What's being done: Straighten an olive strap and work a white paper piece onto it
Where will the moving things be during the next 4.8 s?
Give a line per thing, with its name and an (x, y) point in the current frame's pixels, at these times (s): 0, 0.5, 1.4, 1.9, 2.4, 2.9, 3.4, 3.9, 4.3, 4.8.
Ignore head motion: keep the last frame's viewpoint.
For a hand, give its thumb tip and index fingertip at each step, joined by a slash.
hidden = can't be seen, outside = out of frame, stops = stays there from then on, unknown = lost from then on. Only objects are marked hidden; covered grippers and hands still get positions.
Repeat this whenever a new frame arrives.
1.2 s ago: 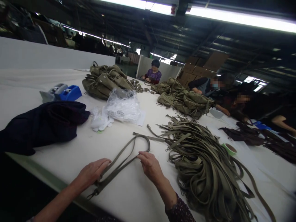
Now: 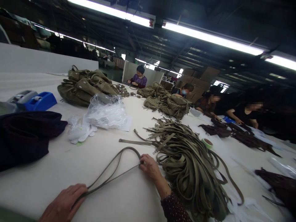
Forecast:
olive strap with metal clips: (113, 171) (109, 172) (112, 182) (106, 180) (115, 180) (115, 181) (114, 181) (115, 182) (124, 189) (112, 197)
left hand: (84, 198)/(86, 191) (75, 192)/(78, 188) (79, 186)/(85, 180) (77, 186)/(86, 177) (105, 184)/(116, 175) (107, 183)/(115, 176) (106, 185)/(115, 177) (110, 182)/(114, 181) (118, 191)/(123, 190) (99, 195)/(110, 191)
right hand: (143, 166)/(140, 163) (138, 157)/(138, 151) (144, 176)/(141, 166) (123, 180)/(121, 178) (124, 179)/(121, 180) (129, 179)/(124, 176) (122, 184)/(120, 186) (126, 182)/(122, 180) (130, 187)/(130, 182) (128, 187)/(122, 181)

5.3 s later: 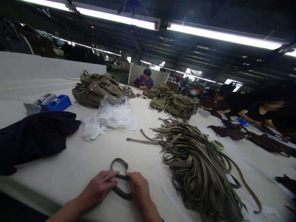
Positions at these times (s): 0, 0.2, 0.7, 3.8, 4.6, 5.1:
olive strap with metal clips: (120, 179) (119, 184) (117, 181) (117, 181) (125, 186) (125, 183)
white paper strip: (175, 204) (175, 204) (175, 204) (175, 204) (159, 204) (149, 204)
left hand: (110, 183)/(116, 185) (109, 182)/(116, 186) (110, 185)/(117, 183) (120, 179)/(118, 174) (126, 184)/(123, 163) (127, 186)/(128, 183)
right hand: (132, 179)/(126, 177) (127, 183)/(122, 181) (125, 187)/(120, 184) (162, 188)/(160, 188) (140, 183)/(140, 180) (135, 194)/(136, 188)

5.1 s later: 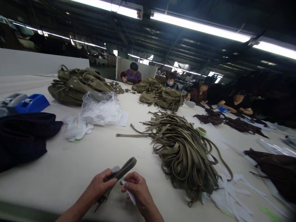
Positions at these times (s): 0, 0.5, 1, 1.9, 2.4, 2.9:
olive strap with metal clips: (115, 177) (117, 178) (116, 179) (115, 179) (118, 180) (124, 172)
white paper strip: (128, 189) (121, 187) (121, 173) (121, 175) (122, 177) (119, 176)
left hand: (117, 179)/(118, 176) (115, 180)/(119, 174) (116, 181)/(118, 176) (114, 180)/(118, 168) (115, 181)/(121, 169) (114, 185)/(122, 169)
right hand: (125, 185)/(126, 179) (126, 190)/(118, 184) (123, 173)/(121, 174) (122, 172)/(123, 178) (122, 174)/(123, 179) (120, 175)/(120, 181)

